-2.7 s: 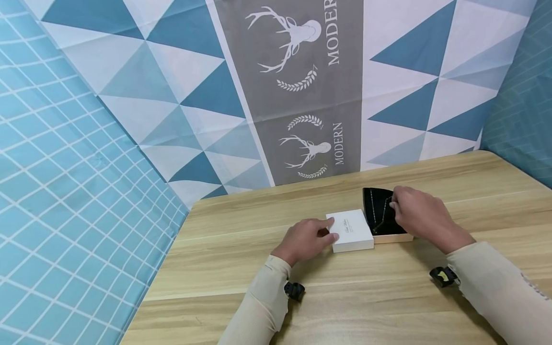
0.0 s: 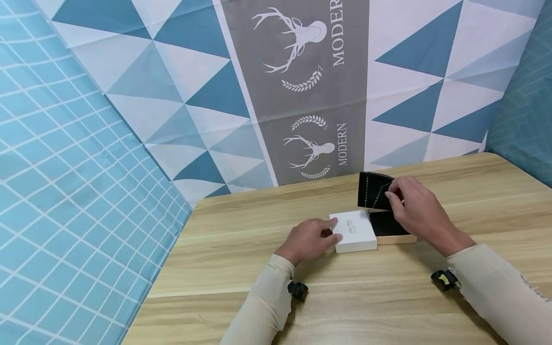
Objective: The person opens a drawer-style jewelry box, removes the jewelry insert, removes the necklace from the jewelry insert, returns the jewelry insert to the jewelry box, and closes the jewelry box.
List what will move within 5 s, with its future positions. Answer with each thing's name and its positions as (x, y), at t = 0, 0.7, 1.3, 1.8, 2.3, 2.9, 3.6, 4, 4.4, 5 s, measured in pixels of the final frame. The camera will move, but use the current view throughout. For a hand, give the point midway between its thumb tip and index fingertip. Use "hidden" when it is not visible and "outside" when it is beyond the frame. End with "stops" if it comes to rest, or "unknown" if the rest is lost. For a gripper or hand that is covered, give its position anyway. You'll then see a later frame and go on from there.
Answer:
black foam jewelry insert: (378, 192) (376, 191) (371, 192) (369, 196) (367, 196) (364, 198) (364, 197) (361, 197) stops
thin silver necklace: (371, 201) (368, 201) (363, 204) (361, 207) (359, 209) (357, 211) (356, 211) (354, 212) stops
left hand: (336, 229) (335, 229) (336, 229) (337, 230) (336, 233) (338, 234) (339, 232) (341, 230) (344, 232) (352, 233)
right hand: (388, 195) (386, 194) (382, 198) (380, 201) (378, 203) (376, 204) (376, 202) (373, 203) stops

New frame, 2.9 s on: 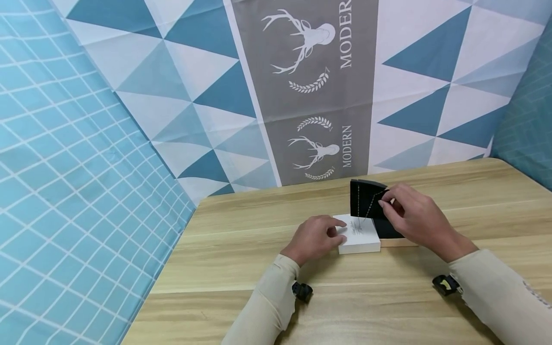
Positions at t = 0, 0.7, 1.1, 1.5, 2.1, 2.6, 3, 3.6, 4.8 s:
black foam jewelry insert: (369, 199) (369, 198) (367, 199) (365, 200) (364, 202) (363, 203) (363, 202) (362, 204) (359, 210)
left hand: (342, 235) (343, 233) (345, 230) (349, 233) (356, 234) (359, 236) (362, 234) (364, 237) (356, 221)
right hand: (381, 205) (381, 204) (379, 205) (377, 206) (376, 207) (373, 208) (374, 208) (374, 209) (372, 214)

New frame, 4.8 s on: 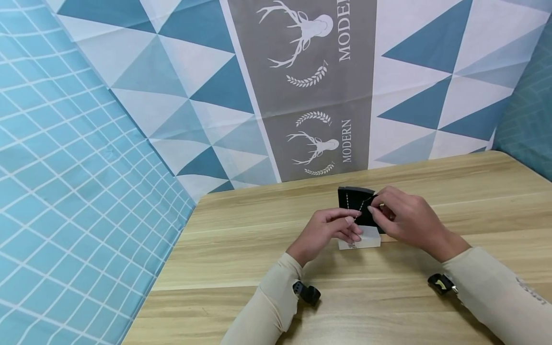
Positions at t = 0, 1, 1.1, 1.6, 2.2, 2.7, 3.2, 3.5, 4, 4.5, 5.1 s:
black foam jewelry insert: (358, 206) (356, 208) (356, 208) (355, 210) (354, 210) (354, 213) (354, 215) stops
thin silver necklace: (354, 216) (350, 220) (350, 220) (351, 213) (350, 215) (348, 217) (348, 215) (346, 214) (345, 212) (342, 209) (340, 209)
left hand: (355, 218) (352, 215) (351, 215) (349, 214) (351, 216) (351, 213) (349, 206) (350, 205) (344, 199) (340, 196) (338, 193)
right hand: (371, 210) (368, 212) (367, 213) (366, 214) (365, 214) (364, 215) (362, 216) (361, 218) stops

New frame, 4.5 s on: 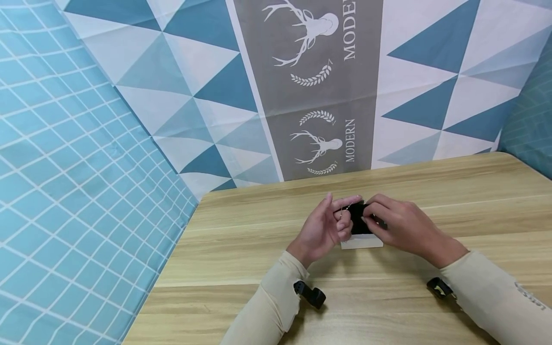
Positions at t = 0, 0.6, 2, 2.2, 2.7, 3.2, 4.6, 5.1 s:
thin silver necklace: (346, 209) (344, 208) (338, 204) (337, 204) (336, 200) (332, 199) (318, 194) (321, 196)
left hand: (343, 196) (341, 193) (335, 190) (333, 189) (330, 188) (327, 186) (313, 183) (317, 188)

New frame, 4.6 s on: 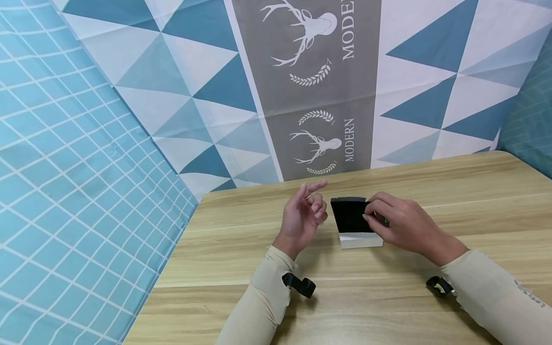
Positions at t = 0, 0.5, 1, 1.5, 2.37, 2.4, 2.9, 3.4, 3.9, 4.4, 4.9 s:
thin silver necklace: (317, 194) (320, 196) (324, 205) (325, 208) (315, 212) (315, 212) (305, 213) (302, 214) (302, 215) (305, 218) (307, 220)
left hand: (313, 183) (317, 188) (318, 196) (317, 198) (310, 200) (309, 200) (297, 199) (293, 201) (296, 204) (299, 208) (298, 210)

